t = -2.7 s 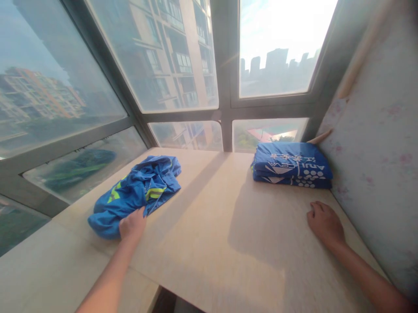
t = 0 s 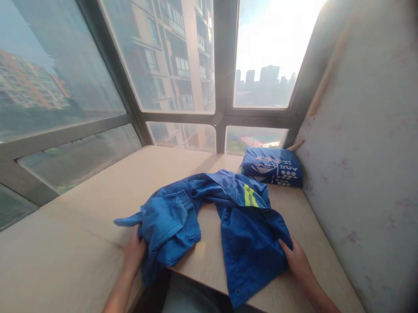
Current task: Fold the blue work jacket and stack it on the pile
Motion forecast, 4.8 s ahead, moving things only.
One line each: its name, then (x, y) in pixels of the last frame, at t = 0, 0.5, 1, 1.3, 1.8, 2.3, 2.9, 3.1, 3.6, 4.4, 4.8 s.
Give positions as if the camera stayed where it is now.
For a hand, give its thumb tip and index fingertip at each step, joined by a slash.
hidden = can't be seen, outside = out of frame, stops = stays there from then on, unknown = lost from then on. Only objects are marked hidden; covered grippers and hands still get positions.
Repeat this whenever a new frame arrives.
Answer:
blue work jacket with yellow reflective stripes: (208, 191) (213, 204) (209, 215) (206, 217) (205, 217) (209, 240) (208, 238) (207, 229) (203, 220) (208, 217) (207, 219)
left hand: (151, 231)/(148, 222) (123, 183)/(118, 176) (168, 178)/(165, 173) (179, 223)/(178, 215) (162, 213)/(163, 214) (136, 258)/(130, 275) (177, 186)/(178, 185) (184, 184)/(188, 180) (181, 187)/(185, 187) (193, 184)/(193, 180) (171, 183)/(163, 180)
right hand: (278, 236)/(277, 233) (312, 155)/(308, 153) (231, 159)/(231, 152) (223, 220)/(224, 204) (245, 194)/(238, 194) (273, 279)/(268, 288) (236, 174)/(234, 176) (229, 172)/(228, 172) unknown

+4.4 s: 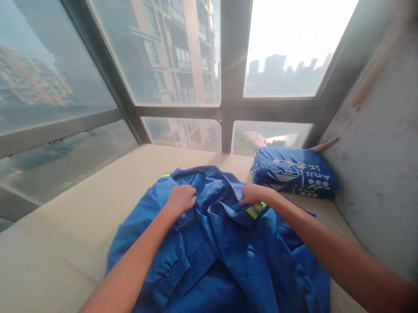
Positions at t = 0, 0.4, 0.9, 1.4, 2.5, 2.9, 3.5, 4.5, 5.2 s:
blue work jacket with yellow reflective stripes: (216, 243) (213, 240) (203, 218) (213, 233) (212, 237) (217, 244) (215, 246) (213, 255) (213, 256)
left hand: (196, 196)/(195, 192) (169, 192)/(159, 189) (139, 187)/(141, 178) (203, 234)/(200, 222) (212, 261)/(209, 254) (209, 263)/(214, 254) outside (59, 288)/(70, 274) outside/(227, 299)
right hand: (239, 204)/(244, 202) (239, 193)/(239, 188) (245, 134)/(243, 133) (230, 186)/(228, 174) (258, 235)/(257, 227) (261, 238)/(254, 238) (263, 241)/(256, 240) (263, 243)/(256, 239) (276, 277)/(264, 266)

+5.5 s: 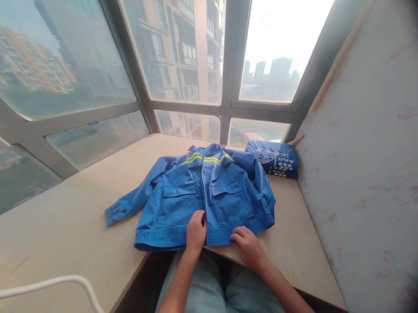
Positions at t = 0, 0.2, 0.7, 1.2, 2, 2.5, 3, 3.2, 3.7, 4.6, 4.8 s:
left hand: (206, 217)/(208, 211) (203, 210)/(206, 206) (206, 202)/(206, 202) (206, 210)/(210, 208) (208, 207)/(209, 209) (209, 208)/(209, 209) (209, 211)/(212, 210) (210, 212)/(213, 211) (212, 213)/(215, 213) (211, 211)/(212, 210) (212, 207)/(212, 209)
right hand: (238, 239)/(231, 241) (227, 218)/(221, 218) (215, 205)/(212, 203) (208, 200)/(211, 200) (218, 208)/(220, 201) (220, 212)/(216, 207) (215, 211)/(215, 209) (220, 211)/(217, 207) (217, 211)/(215, 210) (216, 210)/(212, 210) (213, 210)/(212, 209)

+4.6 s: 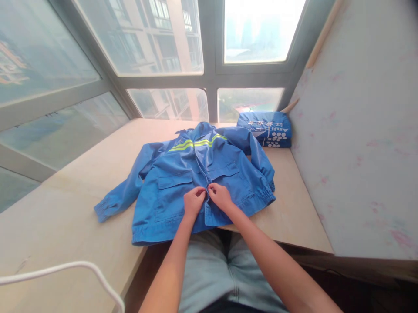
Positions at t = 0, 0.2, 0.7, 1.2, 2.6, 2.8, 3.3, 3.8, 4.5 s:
left hand: (205, 192)/(206, 191) (206, 188)/(205, 190) (205, 187)/(203, 187) (205, 190)/(204, 188) (197, 177)/(198, 176) stops
right hand: (210, 190)/(206, 191) (207, 191)/(206, 190) (207, 189)/(206, 189) (208, 188)/(207, 189) (207, 178)/(202, 176) (200, 177)/(201, 175) (205, 180)/(201, 175) (206, 183)/(201, 175) (201, 183)/(199, 177)

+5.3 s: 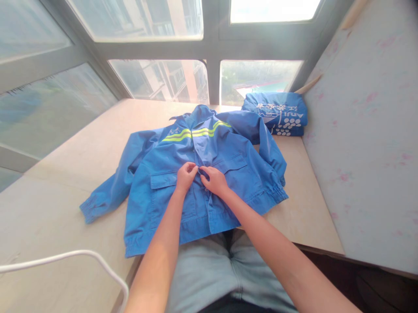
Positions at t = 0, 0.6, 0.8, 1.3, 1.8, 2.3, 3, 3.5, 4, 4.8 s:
left hand: (197, 167)/(196, 166) (195, 167)/(195, 168) (195, 168)/(194, 168) (196, 168)/(194, 168) (197, 170)/(196, 169) (198, 172)/(199, 169) (193, 157)/(199, 152) (195, 152)/(197, 151) stops
right hand: (202, 176)/(199, 169) (202, 177)/(199, 169) (202, 177)/(199, 168) (202, 177)/(199, 168) (201, 175)/(198, 169) (203, 166)/(202, 168) (203, 163)/(199, 164) (199, 153)/(201, 152) (202, 153)/(201, 150) (203, 156)/(199, 150)

